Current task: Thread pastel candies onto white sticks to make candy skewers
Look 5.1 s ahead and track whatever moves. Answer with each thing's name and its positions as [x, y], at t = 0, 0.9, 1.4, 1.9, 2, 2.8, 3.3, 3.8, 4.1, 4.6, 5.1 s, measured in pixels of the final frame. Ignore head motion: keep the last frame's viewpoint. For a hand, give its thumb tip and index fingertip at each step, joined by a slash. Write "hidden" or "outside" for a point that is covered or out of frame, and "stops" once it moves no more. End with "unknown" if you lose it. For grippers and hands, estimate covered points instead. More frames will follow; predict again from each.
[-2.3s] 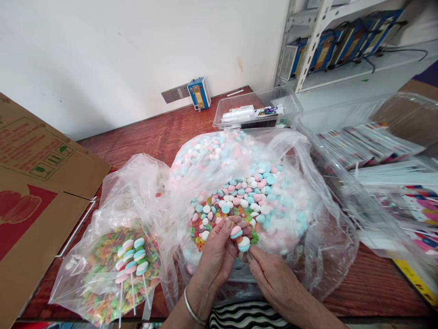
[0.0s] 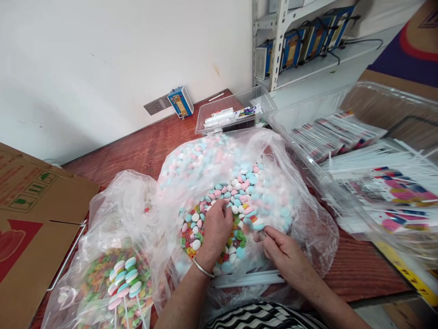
blue and pink candy skewer: [255, 219] [257, 218] [255, 208] [242, 235] [242, 236] [242, 235] [238, 233] [231, 236] [227, 239] [193, 267] [157, 279]
white and blue candy: hidden [233, 210] [243, 226] [218, 214] [219, 214] [223, 215] [226, 216] [216, 220] [210, 224] [172, 244] [144, 259]
left hand: [228, 208]/[231, 207] [237, 214]/[234, 209] [248, 233]/[241, 223] [222, 217]/[217, 212] [222, 218]/[218, 212] [226, 220]/[223, 214] [229, 220]/[225, 215] [214, 210]/[223, 215] [212, 218]/[217, 222] [171, 241]/[174, 237] unknown
right hand: [261, 235]/[262, 248] [262, 235]/[263, 249] [250, 225]/[251, 232] [250, 252]/[253, 269] [249, 250]/[252, 267] [244, 248]/[243, 261] [240, 246]/[238, 258] [239, 250]/[234, 251] [236, 251]/[228, 240] [216, 268]/[214, 271] [261, 277]/[264, 287]

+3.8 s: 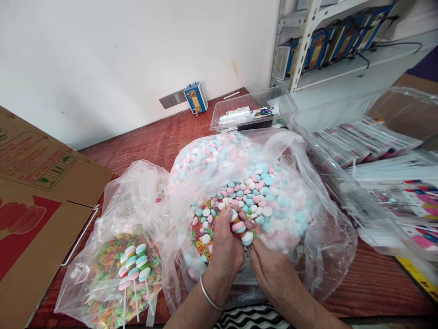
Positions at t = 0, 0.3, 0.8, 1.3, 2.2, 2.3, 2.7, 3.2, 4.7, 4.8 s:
blue and pink candy skewer: [244, 234] [241, 236] [209, 256] [171, 264] [115, 276] stops
white skewer stick: hidden hidden hidden hidden [247, 269] [247, 268] [246, 262] [285, 257] [238, 236] [239, 235]
white and blue candy: [233, 216] [227, 219] [191, 232] [160, 243] [117, 259] stops
left hand: [232, 206]/[240, 212] [229, 213]/[233, 218] [187, 231]/[189, 228] unknown
right hand: [252, 248]/[246, 250] [249, 250]/[240, 238] [229, 263]/[226, 266] [272, 279]/[275, 289] [278, 284]/[267, 274] [278, 284]/[267, 274] [275, 279]/[259, 266] [283, 255]/[276, 251] [253, 256]/[236, 234] [252, 254]/[236, 232]

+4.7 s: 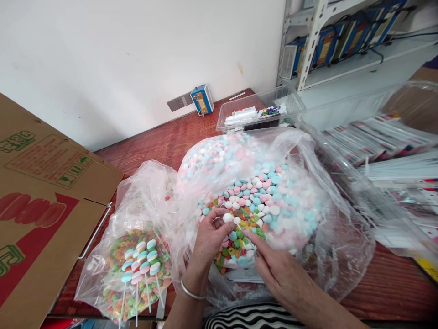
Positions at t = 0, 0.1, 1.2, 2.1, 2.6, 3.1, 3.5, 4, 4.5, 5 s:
white skewer stick: [244, 233] [245, 233] [244, 233] [250, 234] [260, 227] [250, 240] [257, 247] [259, 246] [254, 248] [256, 249]
white candy: [228, 218] [231, 218] [232, 217] [240, 219] [261, 229] [251, 242] [259, 250] [260, 248] [256, 251] [259, 252]
left hand: [234, 221]/[228, 212] [237, 223]/[232, 214] [232, 217]/[231, 211] [242, 222]/[240, 214] [234, 236]/[233, 218] [226, 237]/[231, 235] [231, 241]/[235, 241] [239, 238]/[240, 236] [238, 231]/[237, 229] [238, 230]/[239, 231]
right hand: [260, 253]/[243, 231] [259, 251]/[242, 230] [263, 255]/[245, 234] [259, 249]/[244, 231] [264, 238]/[264, 241] [259, 249]/[261, 259] [267, 257]/[271, 270] [270, 257]/[274, 270] [269, 261]/[273, 276] [269, 261]/[272, 277]

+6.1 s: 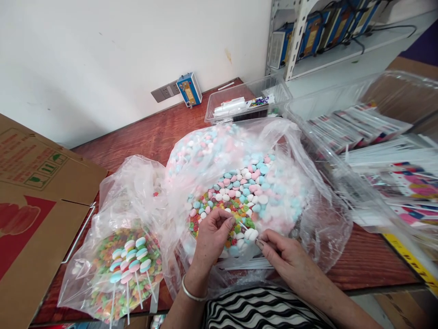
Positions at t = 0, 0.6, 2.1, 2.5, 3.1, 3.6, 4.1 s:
white skewer stick: [250, 234] [250, 231] [261, 207] [251, 212] [247, 218] stops
white candy: [251, 235] [252, 234] [258, 199] [251, 211] [250, 220] stops
green gummy ring: [233, 218] [248, 227] [255, 191] [246, 203] [245, 214] stops
pink and white candy: hidden hidden [242, 202] [238, 201] [232, 198] [232, 199] [237, 201]
left hand: [235, 218]/[233, 220] [247, 221]/[245, 226] [247, 204]/[242, 197] [239, 203]/[236, 196] [235, 200]/[232, 194] [235, 201]/[233, 194] [237, 204]/[236, 196]
right hand: [260, 242]/[263, 255] [260, 243]/[258, 253] [253, 211]/[254, 211] [258, 219]/[254, 227] [258, 230]/[258, 245] [258, 231]/[260, 246] [256, 229]/[256, 242]

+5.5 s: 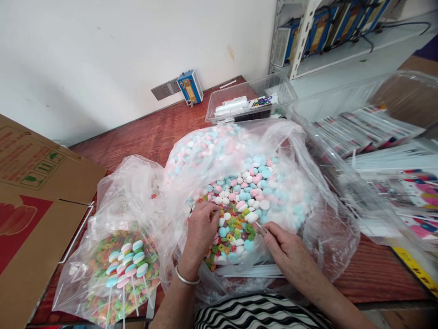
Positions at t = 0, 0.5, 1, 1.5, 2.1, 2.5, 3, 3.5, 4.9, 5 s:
white skewer stick: [251, 218] [246, 226] [246, 227] [248, 220] [246, 221] [246, 225] [247, 225] [246, 229] [274, 214] [275, 214]
white candy: [251, 217] [246, 225] [245, 227] [248, 220] [246, 221] [246, 225] [247, 226] [245, 228] [276, 216] [276, 216]
green gummy ring: [246, 212] [241, 221] [241, 221] [244, 215] [242, 217] [241, 219] [242, 220] [242, 222] [272, 210] [273, 210]
pink and white candy: [242, 207] [235, 215] [236, 217] [239, 209] [237, 211] [236, 214] [238, 215] [238, 218] [268, 204] [269, 205]
left hand: [217, 210]/[222, 210] [223, 207]/[225, 207] [229, 213]/[228, 215] [219, 209]/[221, 210] [220, 209]/[225, 207] [219, 208]/[219, 206] [230, 210]/[230, 209] [227, 206]/[241, 213] [229, 197]/[230, 194] [227, 193]/[224, 187]
right hand: [263, 230]/[261, 241] [258, 239]/[260, 251] [257, 238]/[259, 252] [260, 233]/[259, 243] [257, 235]/[254, 244] [257, 236]/[255, 248] [258, 239]/[260, 253] [257, 243]/[246, 239] [280, 226]/[279, 236] [282, 226]/[281, 238]

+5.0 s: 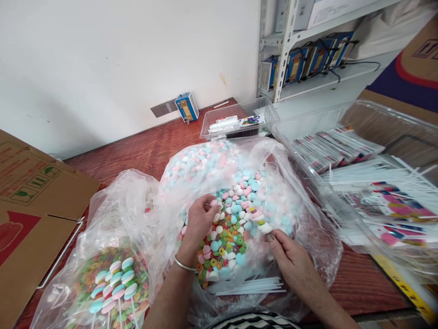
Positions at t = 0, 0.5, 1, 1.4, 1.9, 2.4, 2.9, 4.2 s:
white skewer stick: [264, 226] [261, 226] [257, 227] [249, 238] [242, 245] [241, 245] [239, 247] hidden
white candy: [265, 228] [263, 228] [259, 229] [250, 241] [244, 247] [244, 248] [242, 250] hidden
green gummy ring: [261, 222] [259, 222] [255, 224] [247, 235] [240, 242] [239, 242] [238, 243] hidden
pink and white candy: [257, 217] [255, 217] [252, 218] [242, 230] [234, 237] [234, 236] [234, 237] hidden
left hand: [219, 205]/[216, 200] [218, 218]/[216, 219] [218, 227]/[223, 223] [220, 218]/[219, 213] [224, 227]/[221, 215] [223, 223]/[220, 213] [225, 227]/[227, 217] unknown
right hand: [269, 237]/[270, 249] [266, 238]/[268, 251] [263, 241]/[266, 252] [255, 249]/[255, 261] [250, 256]/[252, 271] [249, 256]/[250, 272] [245, 258]/[246, 273] [236, 264]/[232, 263]

